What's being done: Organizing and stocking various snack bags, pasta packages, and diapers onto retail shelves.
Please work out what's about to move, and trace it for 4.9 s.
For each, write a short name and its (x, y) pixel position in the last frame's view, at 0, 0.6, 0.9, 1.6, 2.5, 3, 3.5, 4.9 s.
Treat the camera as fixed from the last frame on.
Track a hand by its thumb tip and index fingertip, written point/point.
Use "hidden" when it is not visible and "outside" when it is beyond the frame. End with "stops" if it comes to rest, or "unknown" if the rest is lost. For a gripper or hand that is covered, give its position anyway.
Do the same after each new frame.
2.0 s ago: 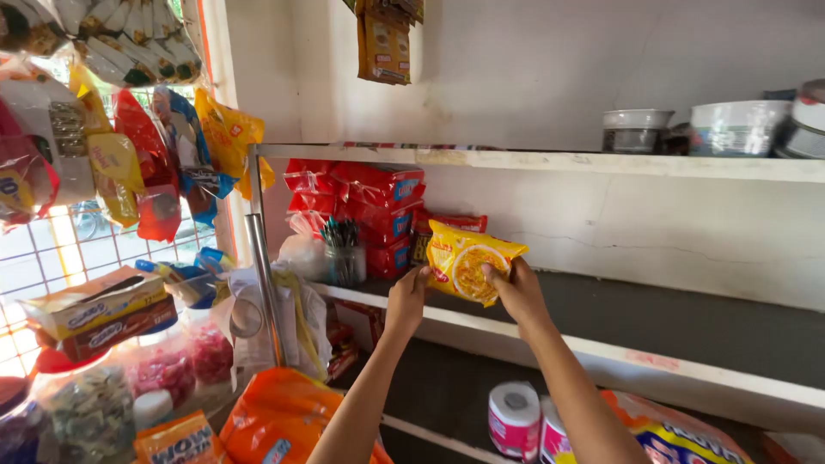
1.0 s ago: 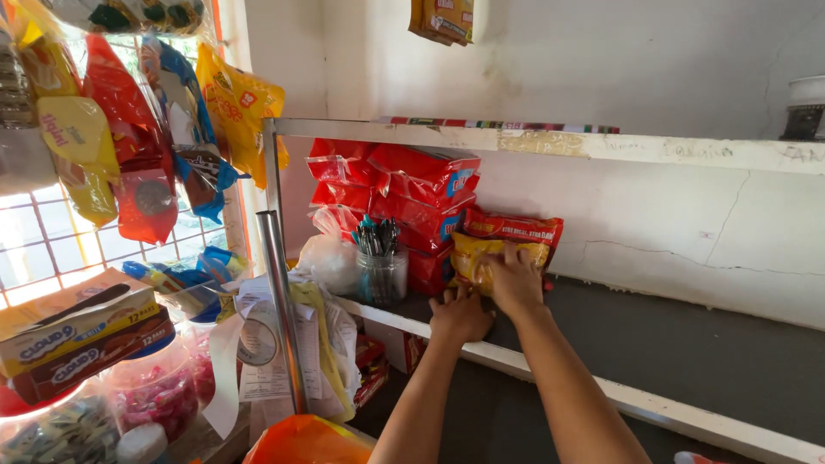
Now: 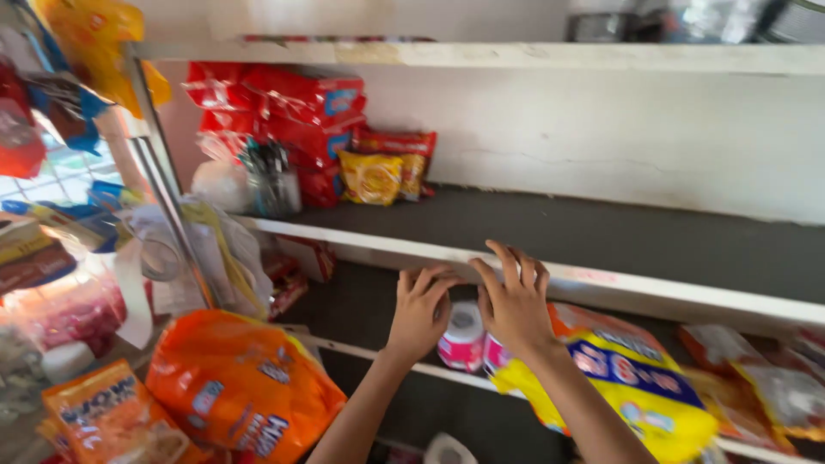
yellow and red Xtra Big noodle pack: (724, 406) (724, 406) (724, 406) (711, 401) (800, 436) (655, 421) (464, 270) (354, 182)
left hand: (443, 299)/(461, 281) outside (724, 458)/(722, 414) (696, 396)/(634, 362) (714, 414)/(735, 403) (575, 405)/(605, 395) (375, 272)/(383, 267) (369, 233)/(365, 227)
right hand: (483, 292)/(475, 259) (786, 461)/(770, 415) outside/(783, 443) outside/(791, 429) outside/(781, 443) (731, 416)/(672, 398) (488, 290)/(494, 264) (372, 208)/(359, 192)

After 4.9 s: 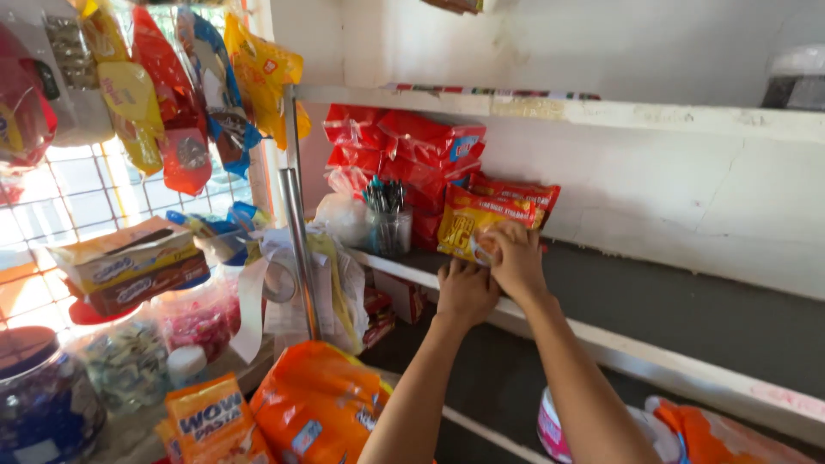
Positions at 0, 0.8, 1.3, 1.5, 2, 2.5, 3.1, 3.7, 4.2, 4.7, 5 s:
left hand: (493, 279)/(486, 272) outside outside outside outside outside outside outside outside outside outside
right hand: (497, 253)/(487, 236) outside outside outside outside outside outside outside outside outside outside

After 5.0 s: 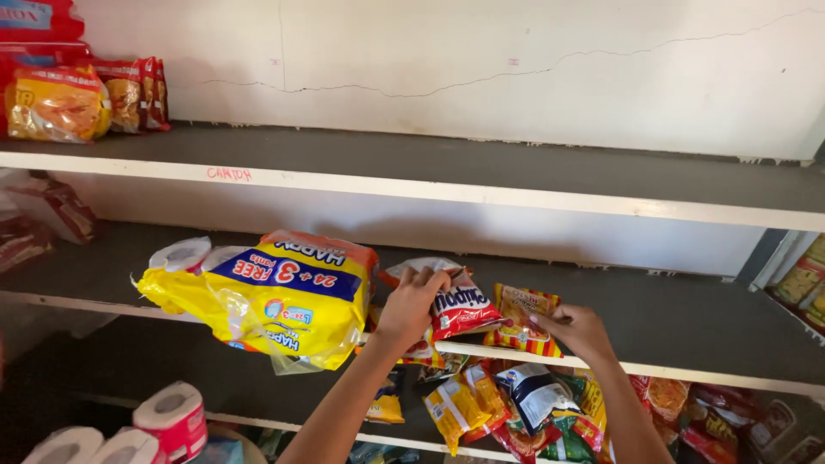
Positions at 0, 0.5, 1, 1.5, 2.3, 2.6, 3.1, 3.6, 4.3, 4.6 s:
red Chippy snack bag: (463, 305) (439, 328) (480, 320) (376, 296) outside (9, 112) outside outside stops
small orange and white snack bag: (420, 271) (423, 277) (414, 287) stops
left hand: (426, 307)/(442, 286) (403, 321)/(420, 306) (402, 344)/(411, 315) (355, 285)/(354, 259) outside outside outside outside (209, 273)/(198, 218) (377, 322)/(379, 276)
right hand: (534, 320)/(548, 330) (456, 369)/(441, 288) (508, 339)/(484, 303) (423, 289)/(411, 224) outside/(36, 94) (23, 135)/(65, 115) (38, 133)/(25, 108) outside (174, 223)/(140, 213) (388, 283)/(367, 258)

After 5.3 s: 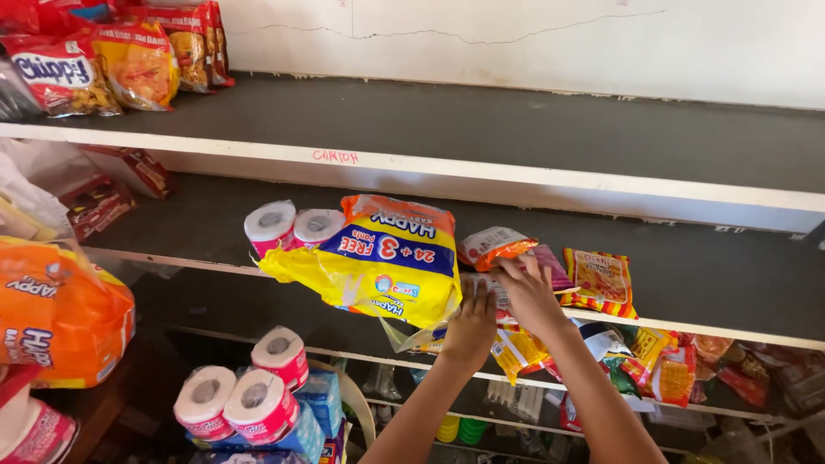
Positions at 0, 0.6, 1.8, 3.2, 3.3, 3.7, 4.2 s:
striped Oishi prawn crackers bag: (482, 293) (512, 300) (162, 92) (124, 80) (117, 78) (130, 74) (130, 74)
left hand: (487, 318)/(489, 289) (495, 281)/(486, 267) (124, 156)/(93, 119) (102, 142)/(94, 127) (100, 141)/(90, 122) (144, 186)/(95, 134) (363, 272)/(349, 218)
right hand: (515, 295)/(493, 273) (525, 313)/(533, 262) (154, 92)/(196, 70) (127, 93)/(114, 62) (121, 96)/(102, 70) (129, 147)/(96, 124) (375, 245)/(352, 227)

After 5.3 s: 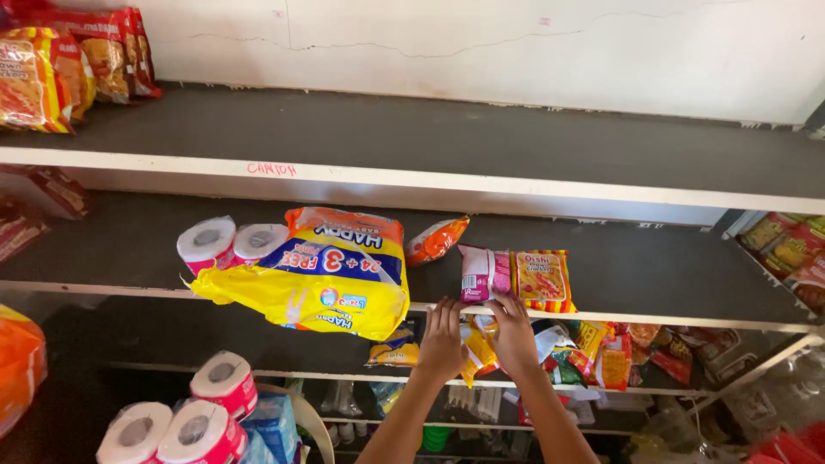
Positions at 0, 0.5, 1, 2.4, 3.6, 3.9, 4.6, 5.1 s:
purple Magic crackers bag: (486, 275) (486, 273) (486, 305) (11, 102) outside outside stops
left hand: (465, 347)/(459, 303) (466, 345)/(463, 302) (491, 323)/(466, 279) outside (15, 127)/outside (27, 215)/outside (433, 354)/(419, 291) (532, 335)/(525, 291)
right hand: (489, 330)/(486, 301) (507, 322)/(496, 296) (513, 284)/(508, 284) outside/(44, 71) outside (34, 156)/outside (424, 304)/(413, 277) (531, 322)/(541, 284)

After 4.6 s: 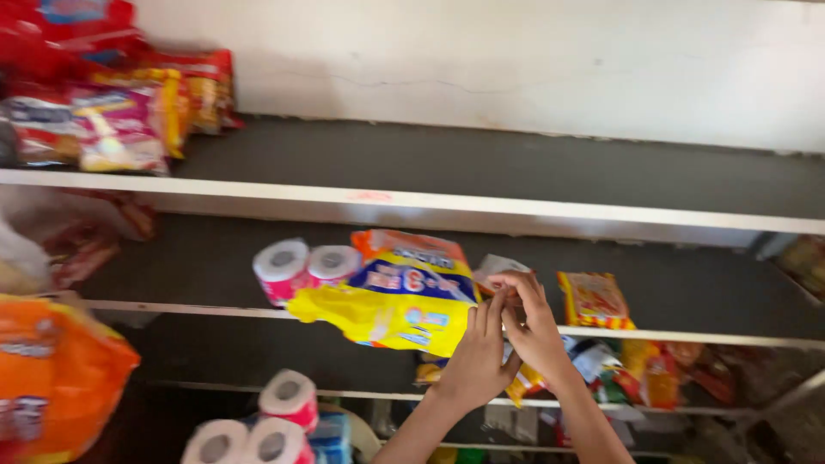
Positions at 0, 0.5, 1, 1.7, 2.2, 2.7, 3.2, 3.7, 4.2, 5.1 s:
striped Oishi prawn crackers bag: (594, 299) (594, 299) (603, 287) (607, 292) (531, 380) (484, 423) (394, 398) (124, 205) outside outside
left hand: (515, 352)/(501, 294) (584, 341)/(576, 298) (569, 377)/(569, 314) (575, 325)/(550, 315) (512, 398)/(484, 364) (454, 403)/(455, 390) (356, 372)/(374, 372) (145, 276)/(131, 250) (19, 188)/outside (57, 195)/(3, 139)
right hand: (503, 306)/(494, 281) (581, 329)/(590, 293) (583, 324)/(589, 300) (604, 331)/(605, 318) (522, 376)/(522, 357) (499, 387)/(488, 391) (399, 405)/(406, 355) (152, 223)/(196, 182) outside (67, 184)/(24, 121)

